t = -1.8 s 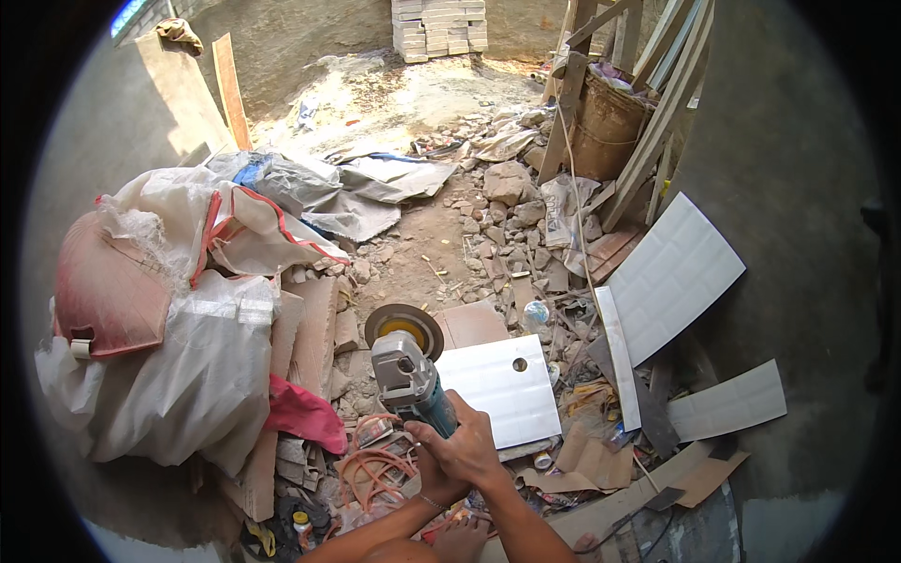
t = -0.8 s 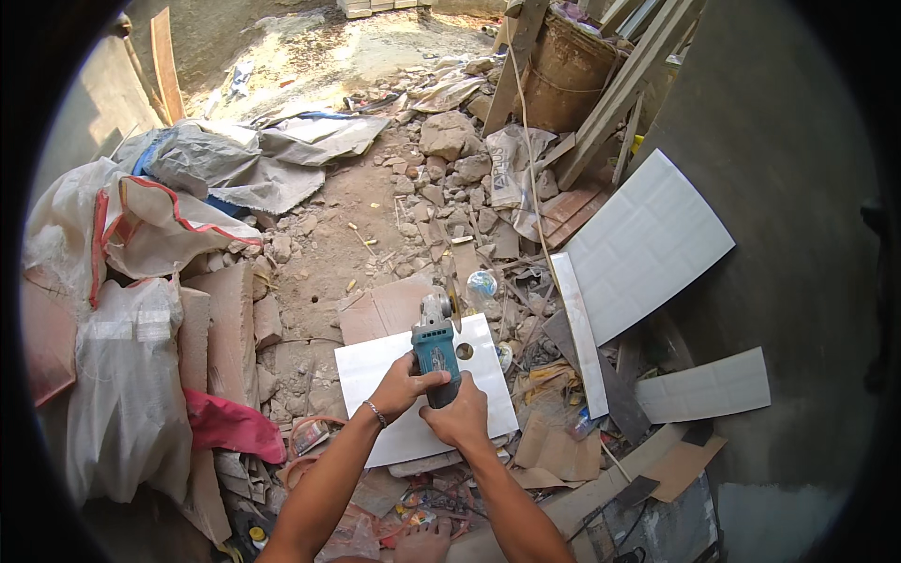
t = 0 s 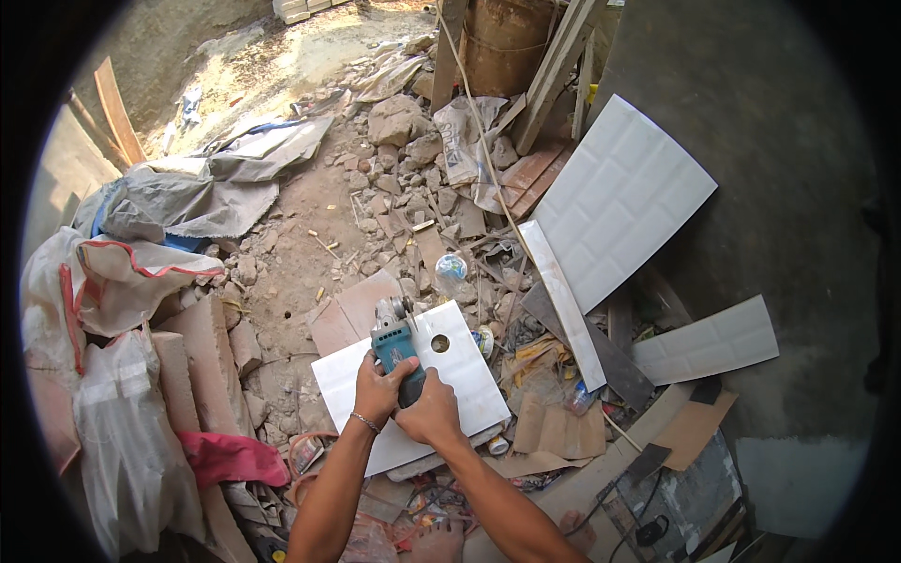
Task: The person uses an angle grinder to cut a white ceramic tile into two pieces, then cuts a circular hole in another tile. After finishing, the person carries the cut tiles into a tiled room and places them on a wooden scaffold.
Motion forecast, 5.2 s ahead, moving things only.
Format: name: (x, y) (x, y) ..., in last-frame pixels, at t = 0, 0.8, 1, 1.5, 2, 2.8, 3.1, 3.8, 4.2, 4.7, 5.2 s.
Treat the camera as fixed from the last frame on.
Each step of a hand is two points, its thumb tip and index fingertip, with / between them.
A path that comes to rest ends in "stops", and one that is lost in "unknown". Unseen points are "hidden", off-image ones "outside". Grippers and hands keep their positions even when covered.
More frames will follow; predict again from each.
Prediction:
teal angle grinder: (396, 350) (395, 349) (394, 350) (393, 349) (392, 350) (394, 353) (394, 355) (397, 364) (399, 368) (401, 370) (403, 378)
left hand: (414, 360)/(398, 349) (412, 359)/(396, 353) (412, 359)/(396, 353) (406, 359)/(397, 353) (406, 359)/(399, 354) (411, 364)/(400, 359) (411, 368)/(401, 363) (416, 377)/(405, 371) (417, 380)/(407, 376) (418, 384)/(409, 379) (421, 391)/(409, 385)
right hand: (399, 410)/(424, 385) (399, 411)/(424, 386) (400, 411)/(424, 386) (403, 411)/(423, 384) (403, 409)/(423, 384) (403, 416)/(424, 390) (405, 419)/(425, 394) (408, 428)/(428, 403) (411, 430)/(430, 407) (411, 434)/(431, 411) (419, 441)/(435, 417)

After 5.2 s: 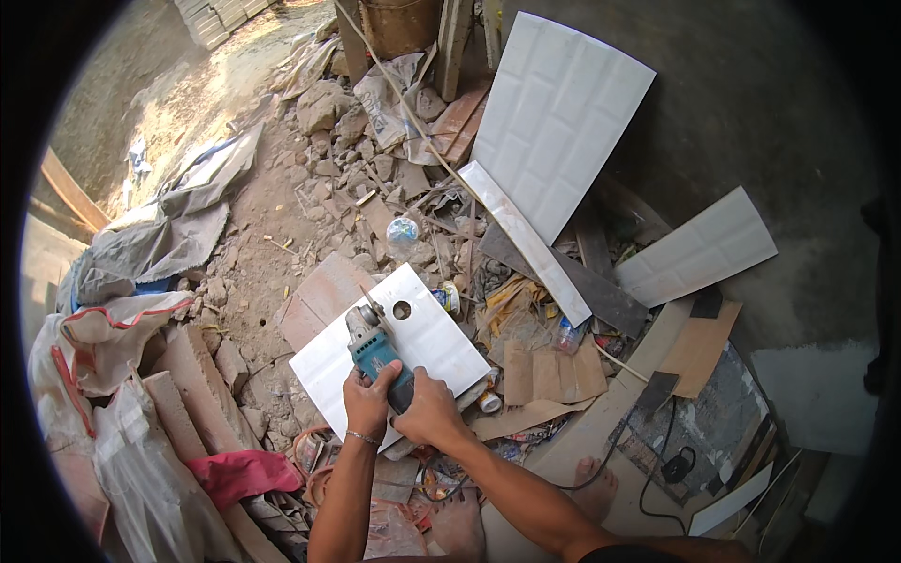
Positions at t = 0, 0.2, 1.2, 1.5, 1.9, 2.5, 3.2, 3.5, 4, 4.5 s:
teal angle grinder: (376, 355) (376, 357) (384, 365) (385, 367) (389, 372) (388, 373) (389, 375) (392, 378) (396, 384) (400, 388)
left hand: (396, 364)/(385, 360) (398, 367)/(388, 363) (404, 374)/(395, 372) (407, 377)/(396, 376) (410, 381)/(402, 379) (412, 384)/(401, 381) (412, 385)/(401, 382) (412, 387)/(405, 386) (417, 392)/(410, 391) (384, 404)/(380, 400)
right hand: (406, 415)/(419, 387) (405, 418)/(420, 390) (414, 424)/(426, 397) (417, 428)/(429, 400) (423, 432)/(433, 404) (422, 433)/(433, 405) (422, 435)/(434, 406) (425, 437)/(437, 410) (427, 444)/(440, 414) (430, 446)/(443, 415)

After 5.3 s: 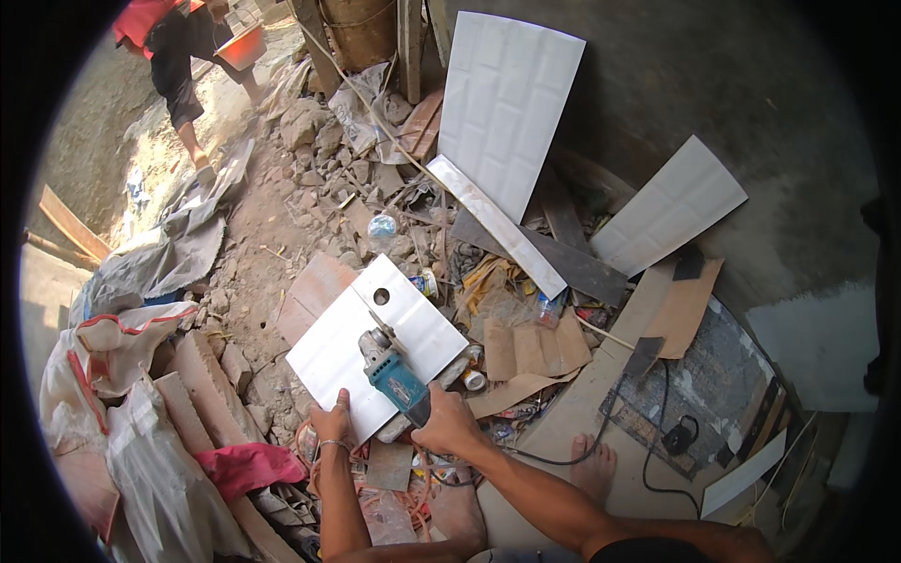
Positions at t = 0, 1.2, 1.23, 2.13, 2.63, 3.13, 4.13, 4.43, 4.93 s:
teal angle grinder: (391, 374) (398, 387) (398, 387) (404, 388) (408, 393) (412, 398) (417, 403) stops
right hand: (422, 429)/(436, 400) (428, 442)/(442, 410) (428, 443)/(442, 410) (435, 442)/(448, 415) (436, 446)/(451, 417) (440, 449)/(454, 421) (447, 454)/(458, 422) (447, 458)/(461, 424) (435, 462)/(463, 428)

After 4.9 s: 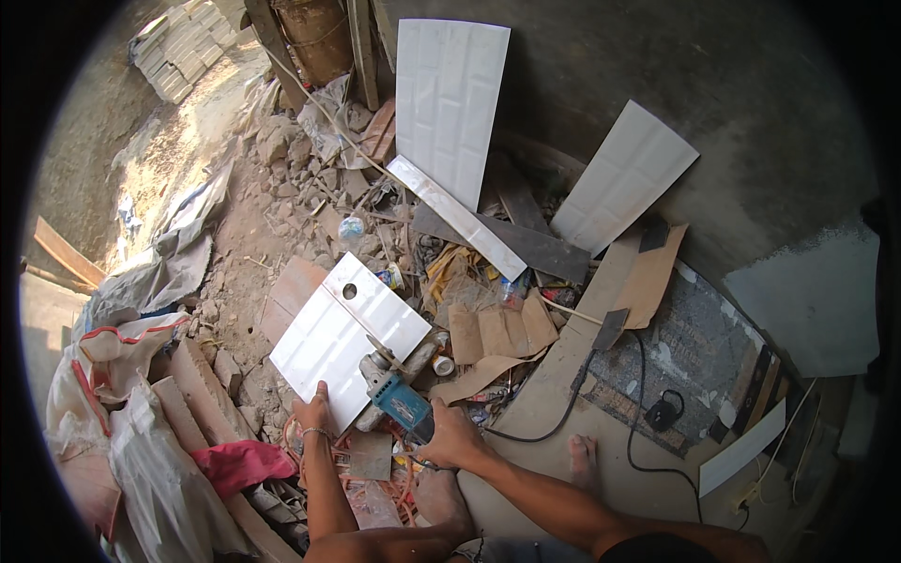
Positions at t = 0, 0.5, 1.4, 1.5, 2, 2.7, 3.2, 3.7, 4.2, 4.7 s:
teal angle grinder: (394, 396) (397, 397) (360, 368) (350, 359) (322, 320) stops
left hand: (321, 381)/(308, 387) (321, 380)/(309, 389) (320, 381)/(321, 379) (332, 374)/(336, 366) (336, 323)/(335, 323) (336, 322)/(333, 322) (335, 322)/(334, 321) (335, 322)/(334, 322) (335, 320)/(335, 322) (298, 363)/(278, 372)
right hand: (411, 448)/(438, 414) (412, 449)/(440, 416) (394, 421)/(405, 389) (383, 408)/(393, 378) (350, 369)/(361, 339) stops

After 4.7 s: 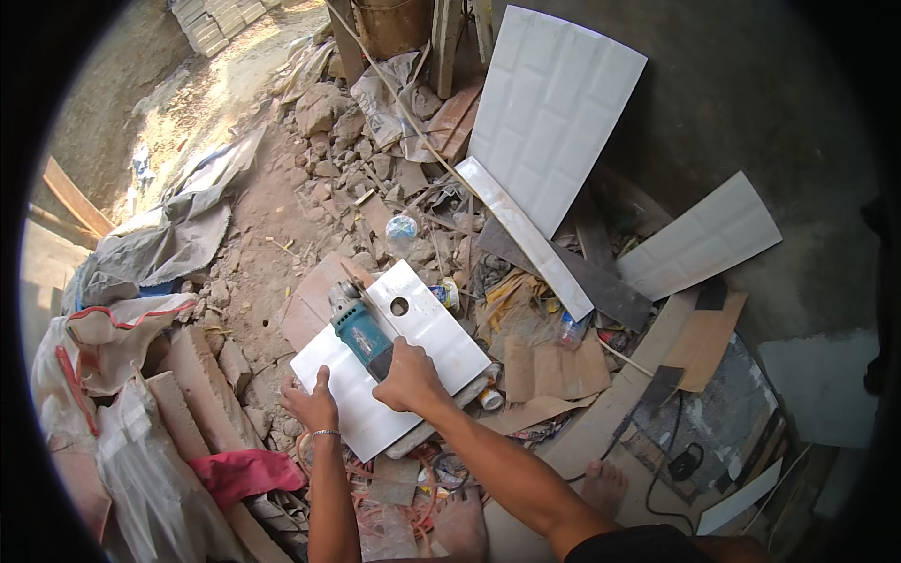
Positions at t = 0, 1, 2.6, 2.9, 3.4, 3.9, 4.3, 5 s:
teal angle grinder: (359, 329) (362, 335) (380, 362) (381, 357) (387, 367) (392, 373) (396, 375) (401, 384)
left hand: (319, 369)/(293, 375) (327, 367)/(325, 372) (327, 370)/(324, 376) (327, 368)/(323, 374) stops
right hand: (388, 386)/(402, 356) (388, 390)/(404, 361) (415, 420)/(425, 390) (415, 416)/(425, 387) (417, 422)/(432, 393) (423, 430)/(437, 401) (427, 430)/(437, 401) (429, 439)/(444, 409)

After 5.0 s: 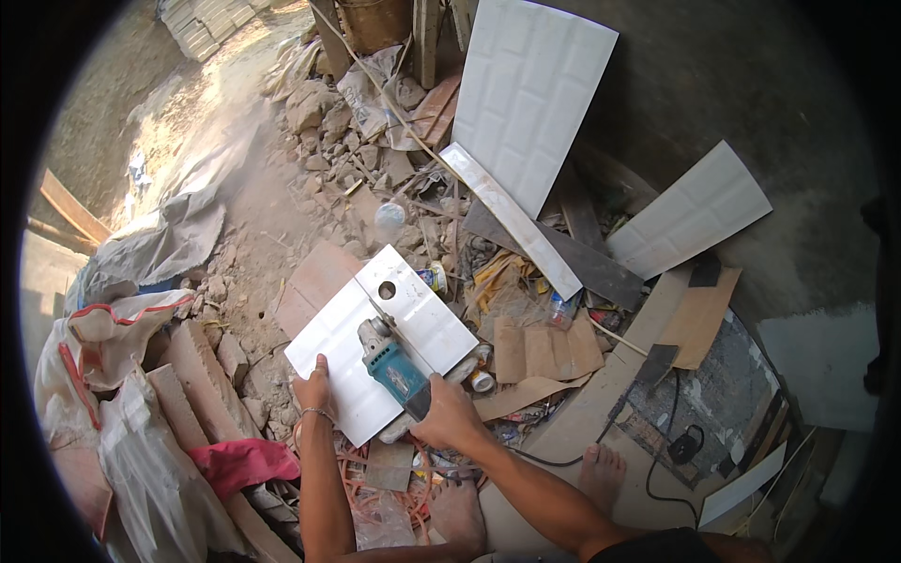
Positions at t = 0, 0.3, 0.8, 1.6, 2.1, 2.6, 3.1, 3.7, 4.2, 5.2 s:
teal angle grinder: (393, 369) (395, 370) (399, 376) (406, 382) (411, 388) (415, 390) (418, 396) (419, 397) (416, 394) (422, 401)
white ceramic tile: (369, 346) (369, 346) (369, 346) (367, 345) (369, 345) (367, 345) (367, 344) (348, 358) stops
right hand: (421, 422)/(436, 392) (426, 426)/(438, 395) (432, 431)/(443, 401) (438, 437)/(449, 404) (439, 442)/(453, 412) (444, 446)/(457, 416) (445, 450)/(460, 419) (445, 453)/(462, 422) (445, 449)/(459, 418) (442, 456)/(463, 426)

